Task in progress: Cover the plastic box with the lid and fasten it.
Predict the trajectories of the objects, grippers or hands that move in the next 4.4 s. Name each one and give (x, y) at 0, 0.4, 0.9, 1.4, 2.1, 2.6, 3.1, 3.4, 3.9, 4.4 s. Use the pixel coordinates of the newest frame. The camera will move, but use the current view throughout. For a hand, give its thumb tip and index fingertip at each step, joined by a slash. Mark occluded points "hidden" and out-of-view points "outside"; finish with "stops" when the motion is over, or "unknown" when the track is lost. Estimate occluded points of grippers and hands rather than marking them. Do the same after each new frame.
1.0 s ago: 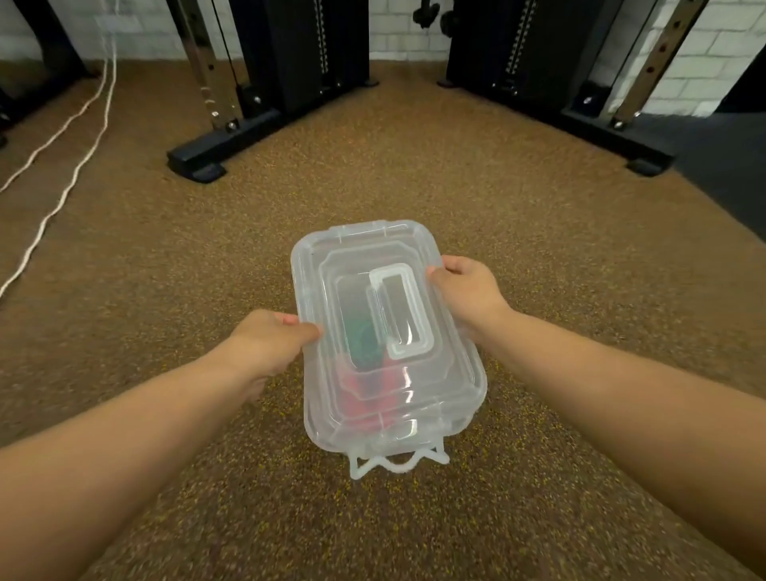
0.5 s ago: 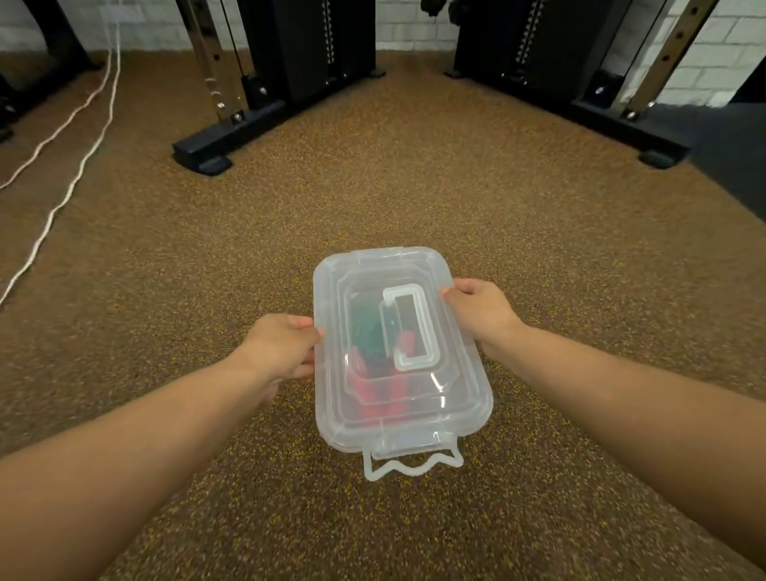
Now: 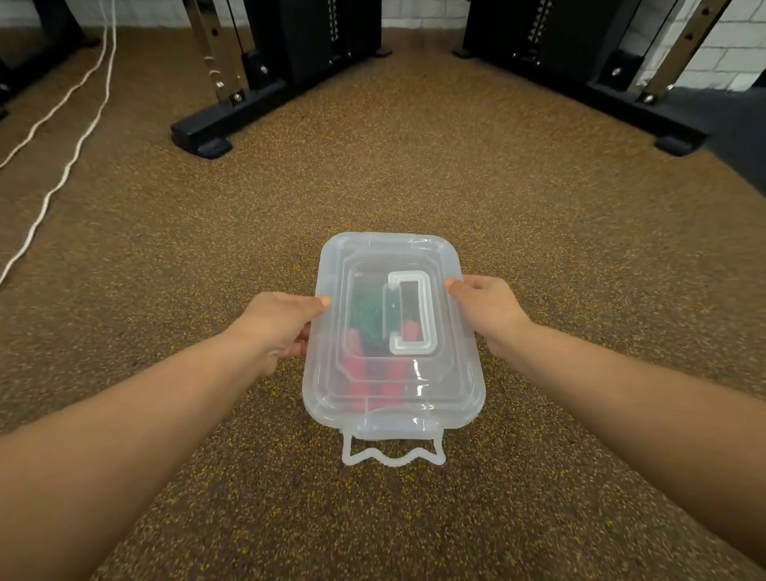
clear plastic lid with white handle: (393, 328) (395, 334) (396, 337) (396, 345) (395, 345) (385, 330) (388, 335) stops
left hand: (329, 305)/(328, 311) (327, 313)/(327, 324) (326, 262)/(306, 258) (365, 239)/(343, 227) (370, 239)/(360, 235) (385, 445)/(403, 361) (360, 470)/(387, 394) (365, 456)/(396, 388) (362, 448)/(394, 387) (361, 393)/(380, 326)
right hand: (448, 280)/(437, 291) (444, 278)/(431, 285) (443, 247)/(433, 269) (406, 244)/(406, 252) (406, 248)/(404, 235) (428, 401)/(400, 356) (426, 465)/(409, 389) (426, 458)/(407, 392) (431, 442)/(408, 391) (414, 372)/(396, 328)

